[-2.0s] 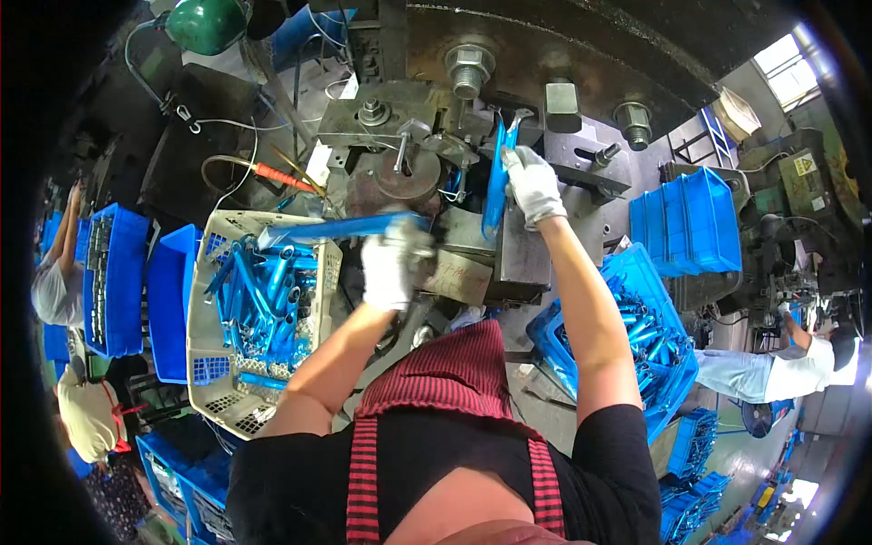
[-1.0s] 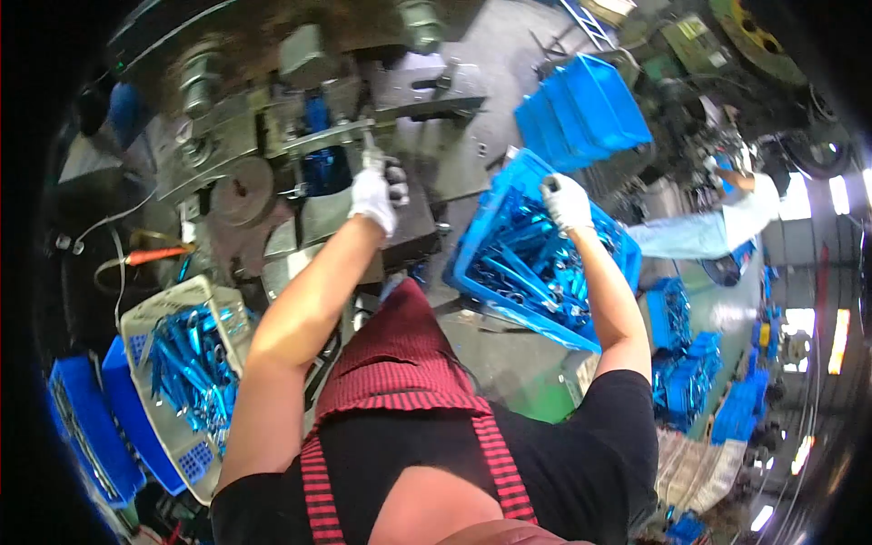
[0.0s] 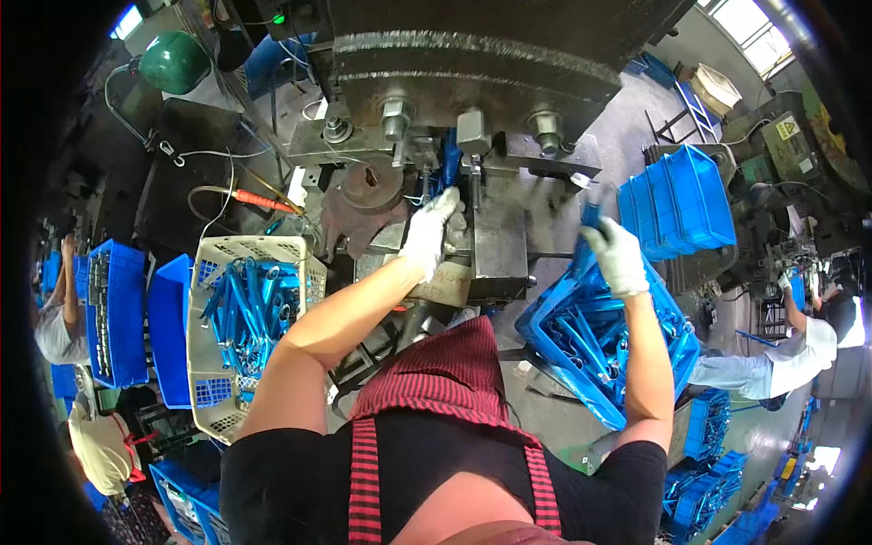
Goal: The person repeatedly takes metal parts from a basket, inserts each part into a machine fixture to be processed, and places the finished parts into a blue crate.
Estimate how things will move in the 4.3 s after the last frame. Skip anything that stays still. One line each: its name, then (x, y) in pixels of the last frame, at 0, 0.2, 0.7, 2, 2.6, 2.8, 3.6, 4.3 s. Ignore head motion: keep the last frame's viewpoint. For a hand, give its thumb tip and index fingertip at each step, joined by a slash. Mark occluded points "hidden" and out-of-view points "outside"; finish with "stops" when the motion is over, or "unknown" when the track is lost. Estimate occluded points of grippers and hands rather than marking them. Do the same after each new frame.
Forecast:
hinged steel clamp bar with handle: (428, 184) (388, 148) (388, 148) (459, 164) (457, 162) (457, 149) (389, 149) (445, 128)
blue forked metal part: (448, 166) (454, 153) (275, 275) hidden hidden hidden hidden hidden
blue forked metal part: (586, 245) (506, 210) (456, 173) (487, 172) (487, 172) (453, 186) (333, 246) hidden
blue forked metal part: hidden hidden hidden hidden (640, 315) (641, 275) (462, 179) hidden
left hand: (454, 192)/(457, 205) (464, 182)/(456, 184) (334, 231)/(354, 226) (498, 193)/(510, 203) (497, 188)/(509, 198) (459, 166)/(472, 180) (398, 242)/(398, 242) (456, 155)/(463, 169)
right hand: (586, 232)/(595, 224) (512, 194)/(518, 189) (462, 147)/(468, 156) (681, 370)/(674, 365) (652, 326)/(671, 304) (640, 275)/(657, 261) (466, 142)/(473, 151) (471, 150)/(474, 158)

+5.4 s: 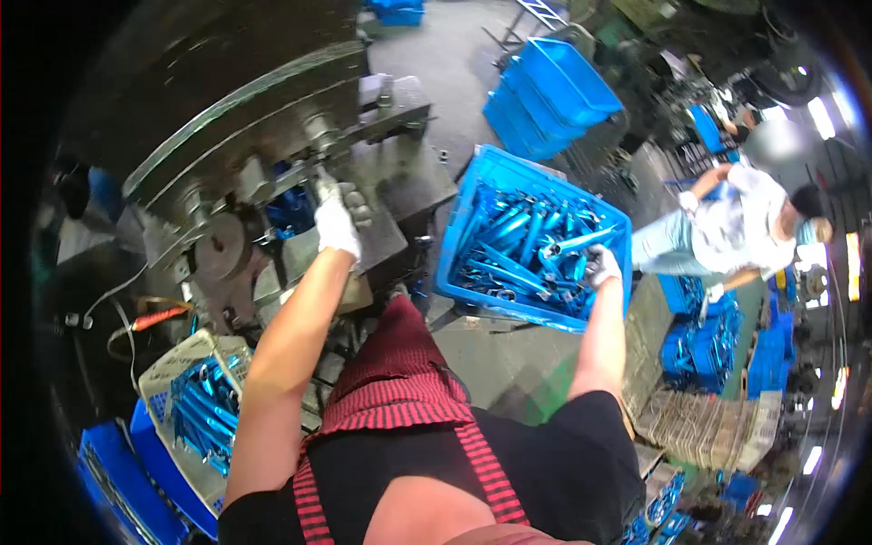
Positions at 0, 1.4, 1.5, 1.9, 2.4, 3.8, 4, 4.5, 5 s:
hinged steel clamp bar with handle: (290, 178) (204, 217) (204, 217) (209, 214) (279, 179) (220, 208) (220, 208) (220, 208) (232, 174)
blue forked metal part: (290, 195) (268, 207) (223, 302) hidden hidden hidden hidden hidden hidden
blue forked metal part: (582, 243) (319, 189) (289, 195) (273, 194) (277, 193) (281, 172) (282, 175) hidden hidden
blue forked metal part: hidden hidden hidden hidden hidden (468, 166) (352, 179) (281, 193) (275, 185)
left hand: (327, 178)/(348, 189) (311, 217)/(310, 222) (280, 274)/(288, 279) (191, 246)/(207, 245) (323, 174)/(336, 190) (303, 193)/(294, 193) (306, 189)/(302, 191) (191, 308)/(204, 294) (225, 197)/(243, 212)
right hand: (589, 244)/(593, 250) (308, 172)/(325, 166) (279, 168)/(298, 168) (270, 172)/(285, 176) (393, 163)/(393, 157) (465, 181)/(471, 180) (345, 191)/(355, 166) (278, 169)/(289, 166) (272, 171)/(288, 169)

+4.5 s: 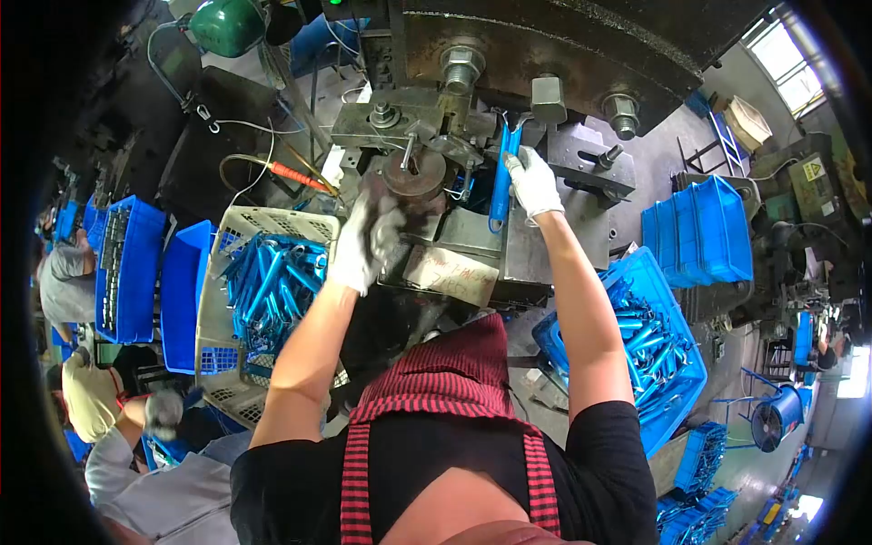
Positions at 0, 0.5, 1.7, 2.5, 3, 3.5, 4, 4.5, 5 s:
hinged steel clamp bar with handle: (436, 140) (475, 127) (496, 163) (436, 139) (436, 139) (494, 138) (504, 164) (500, 165) (437, 142)
blue forked metal part: (504, 173) (498, 162) (480, 173) (502, 159) hidden hidden hidden hidden hidden
blue forked metal part: hidden hidden (642, 317) (544, 201) (496, 170) (493, 168) (491, 166) stops
blue forked metal part: hidden hidden hidden hidden hidden hidden hidden (636, 305) (583, 236)
left hand: (365, 194)/(384, 194) (473, 141)/(480, 163) (538, 188)/(546, 209) (515, 179)/(509, 177) (374, 179)/(394, 188) (507, 152)/(508, 173) (540, 193)/(547, 212) (535, 188)/(549, 210) (490, 193)/(487, 196)
right hand: (508, 153)/(513, 156) (498, 150)/(507, 157) (642, 317)/(653, 317) (551, 175)/(554, 175) (505, 144)/(509, 152) (513, 153)/(514, 157) (608, 340)/(612, 342) (629, 302)/(639, 311) (586, 222)/(589, 221)

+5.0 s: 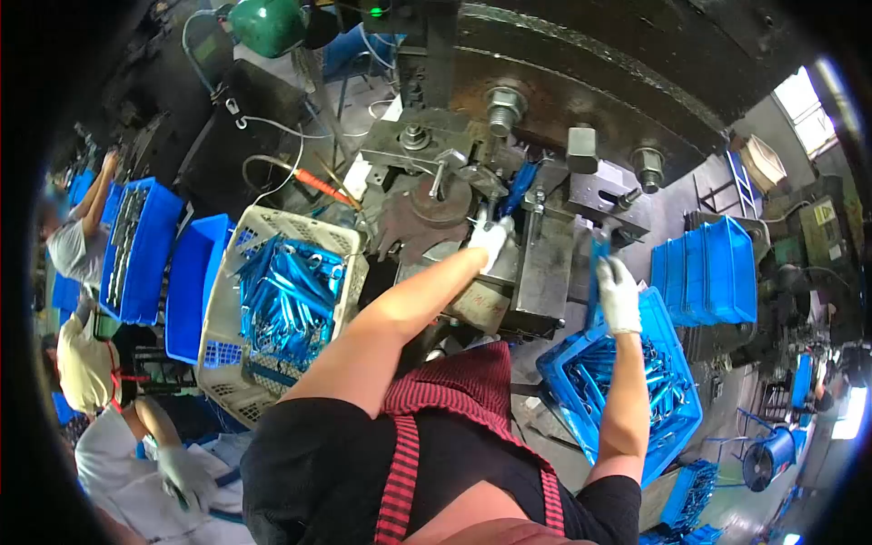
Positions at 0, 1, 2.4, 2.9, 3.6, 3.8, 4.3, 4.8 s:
hinged steel clamp bar with handle: (463, 169) (463, 168) (537, 204) (508, 188) (461, 166) (461, 166) (465, 169) (522, 197)
blue forked metal part: (597, 277) (518, 201) (513, 202) (517, 195) (522, 187) (484, 225) hidden hidden
blue forked metal part: hidden hidden hidden (620, 317) (564, 251) (542, 220) (516, 204) (512, 204)
left hand: (510, 224)/(507, 227) (427, 177)/(447, 193) (556, 221)/(566, 246) (520, 205)/(516, 214) (523, 219)/(500, 206) (502, 270)/(498, 265) (432, 175)/(446, 190) (557, 223)/(562, 242)
right hand: (601, 264)/(603, 262) (529, 178)/(534, 181) (576, 266)/(586, 260) (621, 294)/(624, 282) (579, 225)/(577, 225) (553, 190)/(555, 193) (529, 178)/(534, 183) (595, 277)/(595, 275)

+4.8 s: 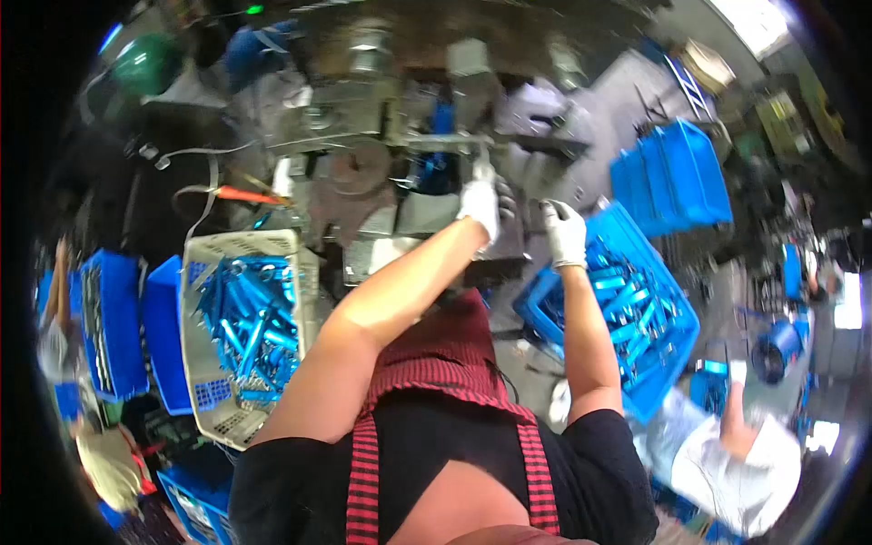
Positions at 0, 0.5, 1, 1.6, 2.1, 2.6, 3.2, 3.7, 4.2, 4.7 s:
hinged steel clamp bar with handle: (444, 142) (451, 143) (444, 138) (374, 132) (374, 132) (375, 131) (422, 110) (447, 142) (448, 141) (442, 147)
blue forked metal part: (439, 147) (439, 147) (439, 147) (443, 132) (277, 276) hidden hidden hidden hidden hidden
blue forked metal part: hidden hidden (661, 295) (596, 324) (480, 179) (442, 151) stops
left hand: (488, 159)/(498, 178) (488, 163)/(496, 182) (484, 150)/(494, 170) (454, 163)/(440, 159) (331, 241)/(347, 236) (342, 154)/(358, 162) (433, 136)/(441, 155) (488, 166)/(499, 179) (486, 163)/(501, 182) (449, 139)/(467, 158)
right hand: (546, 205)/(546, 203) (600, 348)/(601, 335) (679, 285)/(676, 289) (597, 333)/(609, 325) (480, 157)/(484, 155) (444, 118)/(447, 131) (457, 126)/(450, 134) (596, 290)/(599, 283) (589, 356)/(593, 352) (609, 270)/(615, 263)

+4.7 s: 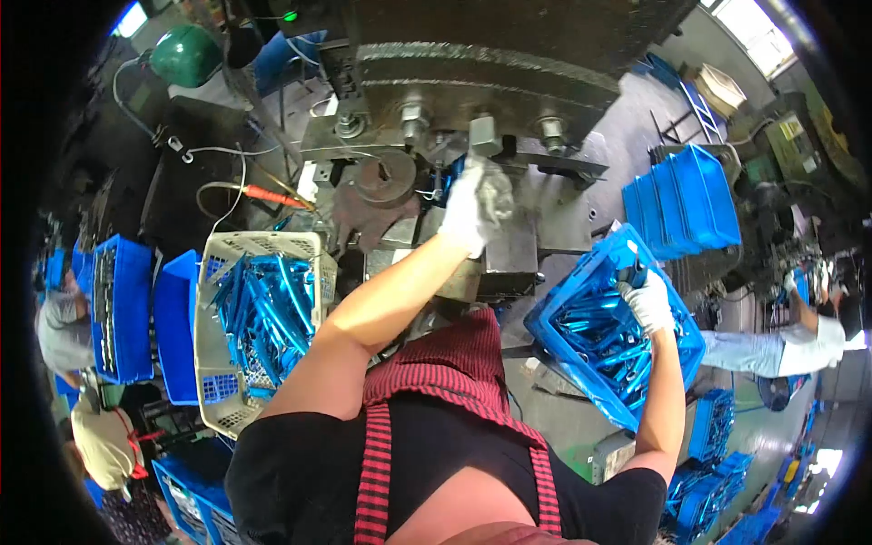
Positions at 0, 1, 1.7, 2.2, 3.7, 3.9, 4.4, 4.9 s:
hinged steel clamp bar with handle: (466, 162) (396, 143) (464, 157) (465, 160) (403, 143) (403, 143) (407, 140) (431, 127)
blue forked metal part: (629, 283) (465, 166) (460, 153) (460, 153) (473, 174) (333, 237) hidden hidden
blue forked metal part: hidden hidden hidden hidden (499, 189) (470, 174) (460, 163) (462, 161)
left hand: (474, 155)/(490, 173) (350, 189)/(368, 199) (504, 177)/(514, 197) (506, 180)/(519, 201) (476, 204)/(469, 197) (389, 242)/(390, 237) (377, 160)/(389, 167) (422, 150)/(433, 161)
right hand: (618, 286)/(624, 280) (470, 143)/(476, 154) (556, 218)/(560, 214) (588, 373)/(581, 370) (503, 157)/(509, 159) (472, 145)/(480, 150) (467, 136)/(474, 150) (466, 139)/(477, 147)

